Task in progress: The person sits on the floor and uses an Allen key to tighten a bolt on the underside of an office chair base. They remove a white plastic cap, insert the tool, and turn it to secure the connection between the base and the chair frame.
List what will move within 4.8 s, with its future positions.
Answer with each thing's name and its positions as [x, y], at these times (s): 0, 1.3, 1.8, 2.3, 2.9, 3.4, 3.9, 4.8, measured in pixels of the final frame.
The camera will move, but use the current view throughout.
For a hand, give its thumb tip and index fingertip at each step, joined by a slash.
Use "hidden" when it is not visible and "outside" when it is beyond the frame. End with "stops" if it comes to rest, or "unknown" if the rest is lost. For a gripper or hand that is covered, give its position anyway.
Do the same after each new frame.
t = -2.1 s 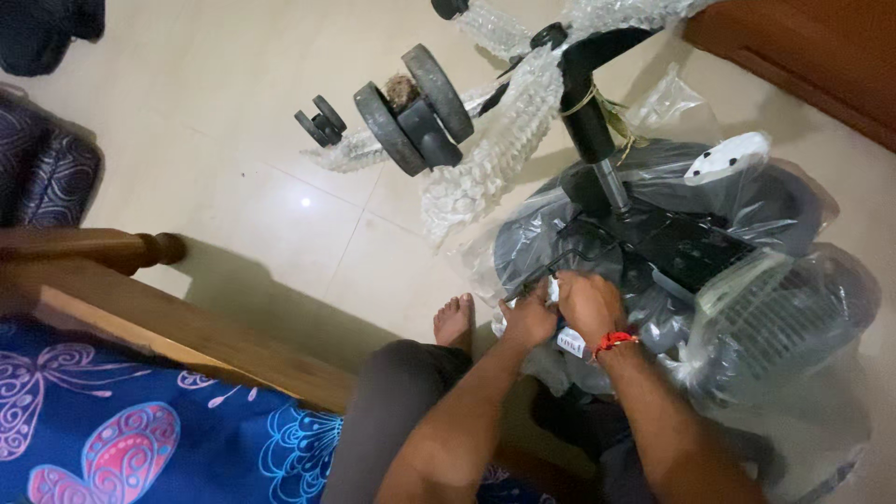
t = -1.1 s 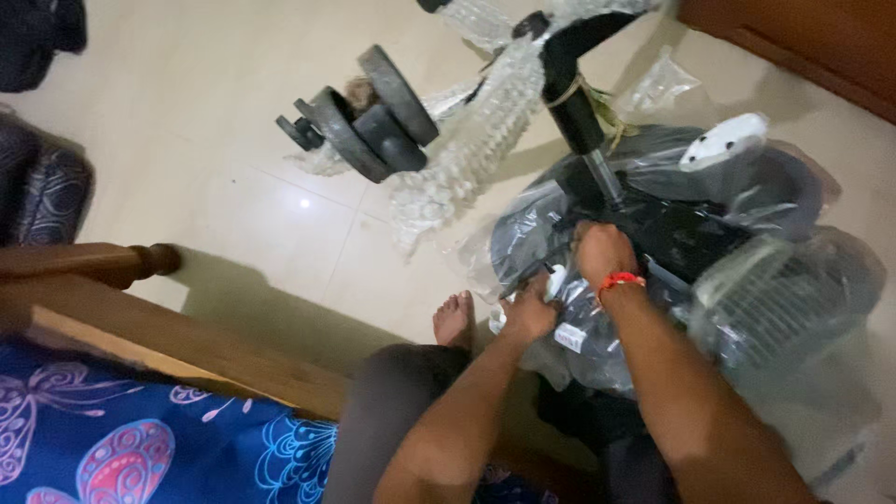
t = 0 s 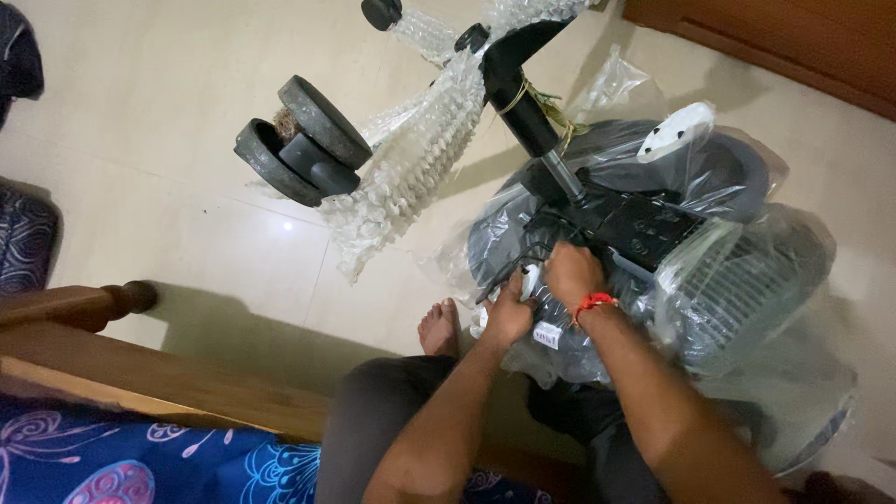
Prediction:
black Allen key: [540, 259] [526, 278] [522, 281] [517, 294] [514, 290] [513, 291] [511, 288] [516, 284]
left hand: [536, 302]/[517, 266] [530, 294]/[526, 270] [525, 314]/[523, 300] [518, 309]/[516, 298] [507, 292]/[509, 283] [505, 292]/[506, 289] [503, 291]/[507, 298] [505, 289]/[512, 300]
right hand: [548, 262]/[557, 262] [531, 286]/[535, 291] [524, 294]/[528, 294] [519, 304]/[521, 302] [509, 299]/[513, 302] [512, 296]/[511, 302] [510, 291]/[515, 297] [510, 289]/[514, 293]

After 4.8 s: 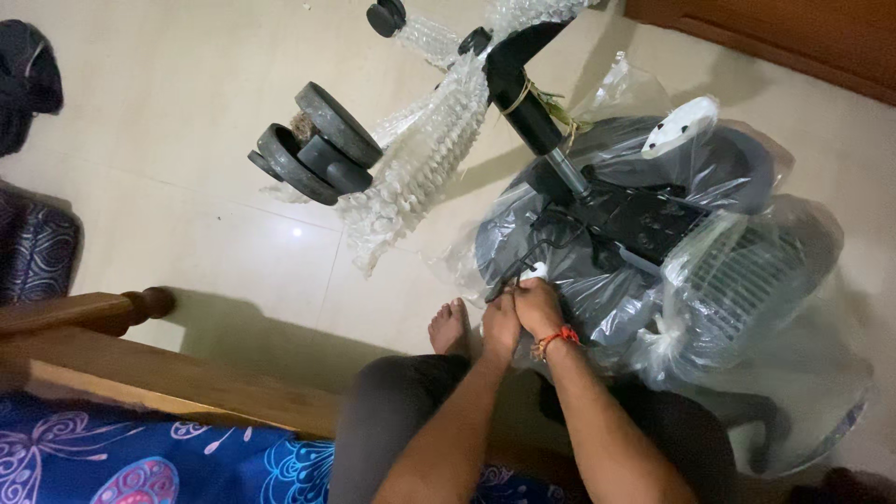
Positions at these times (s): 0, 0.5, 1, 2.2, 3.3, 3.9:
black Allen key: [518, 283] [515, 283] [530, 271] [536, 253] [528, 289] [515, 293]
left hand: [507, 288]/[514, 298] [506, 288]/[516, 296] [508, 289]/[514, 305] [515, 288]/[512, 279] [511, 315]/[521, 283] [513, 299]/[514, 285]
right hand: [511, 288]/[516, 291] [511, 284]/[513, 292] [534, 273]/[538, 281] [551, 238]/[549, 246] [536, 303]/[532, 294] [518, 297]/[518, 293]

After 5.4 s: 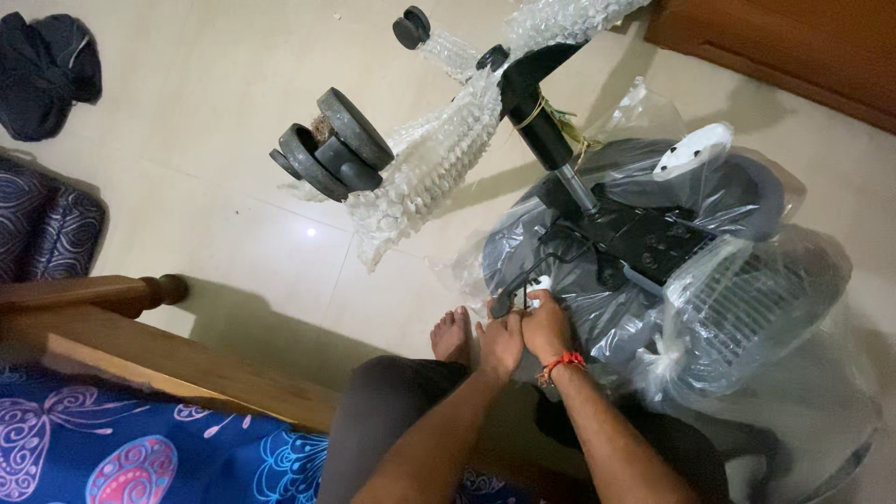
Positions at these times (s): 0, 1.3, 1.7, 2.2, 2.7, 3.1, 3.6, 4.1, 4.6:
black Allen key: [525, 297] [525, 299] [525, 301] [525, 296] [527, 294] [528, 294] [528, 294] [526, 294] [556, 278]
left hand: [516, 312]/[524, 316] [521, 313]/[528, 305] [518, 309]/[523, 289] [517, 305]/[521, 290] [520, 304]/[523, 288] [521, 301]/[525, 286] [521, 302]/[522, 287] [520, 300]/[523, 285] [513, 300]/[518, 294]
right hand: [519, 310]/[531, 295] [518, 301]/[532, 301] [518, 300]/[526, 304] [516, 307]/[521, 305] [520, 304]/[523, 306] [522, 303]/[523, 306] [523, 301]/[521, 305] [518, 299]/[522, 300] [551, 279]/[552, 276]

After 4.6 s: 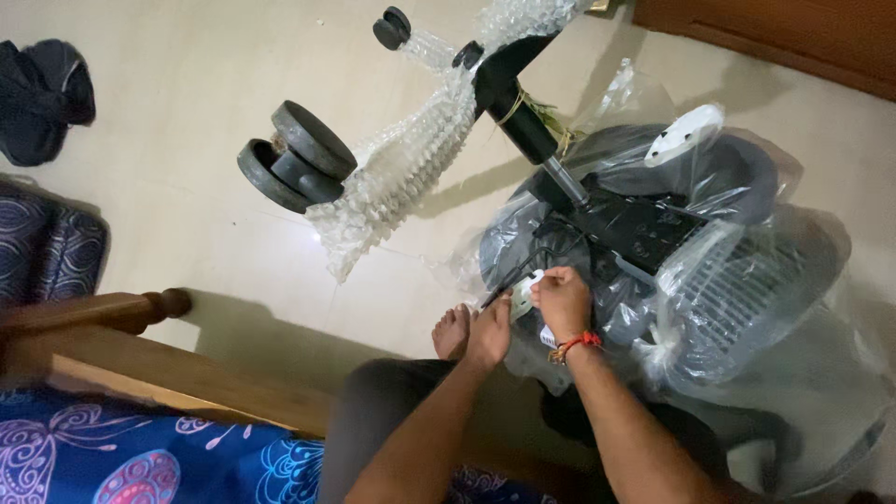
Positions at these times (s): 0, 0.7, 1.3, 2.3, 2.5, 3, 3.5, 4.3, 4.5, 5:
black Allen key: [546, 276] [538, 281] [542, 282] [529, 288] [527, 287] [539, 273] [540, 267] [534, 287] [526, 297] [525, 295]
left hand: [503, 300]/[509, 293] [521, 309]/[518, 286] [527, 313]/[515, 289] [526, 324]/[514, 278] [529, 322]/[512, 280] [526, 323]/[516, 280] [526, 322]/[514, 279] [531, 322]/[515, 278] [539, 324]/[517, 281] [529, 320]/[514, 280]
right hand: [541, 277]/[542, 274] [549, 289]/[544, 281] [556, 287]/[549, 280] [538, 294]/[537, 294] [537, 297]/[536, 295] [558, 276]/[549, 269] [553, 262]/[553, 260] [543, 292]/[546, 296] [531, 309]/[534, 313] [525, 307]/[528, 312]

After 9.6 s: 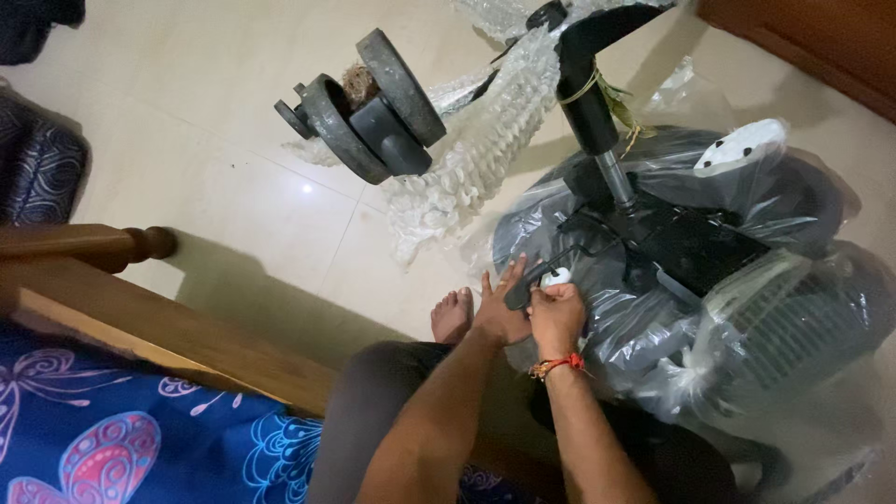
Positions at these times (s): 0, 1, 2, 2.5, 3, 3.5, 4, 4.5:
black Allen key: [539, 283] [533, 283] [532, 284] [532, 280] [534, 285] [568, 247] [565, 248] [564, 255]
left hand: [538, 314]/[540, 268] [531, 321]/[537, 277] [504, 279]/[519, 261] [537, 249]/[545, 258] [537, 251]/[540, 257] [538, 238]/[551, 255] [543, 247]/[550, 262] [542, 275]/[547, 255]
right hand: [533, 286]/[543, 292] [536, 289]/[541, 290] [526, 287]/[522, 283] [525, 281]/[518, 278] [531, 282]/[525, 280] [586, 231]/[590, 236] [577, 243]/[580, 244] [586, 253]/[578, 253]

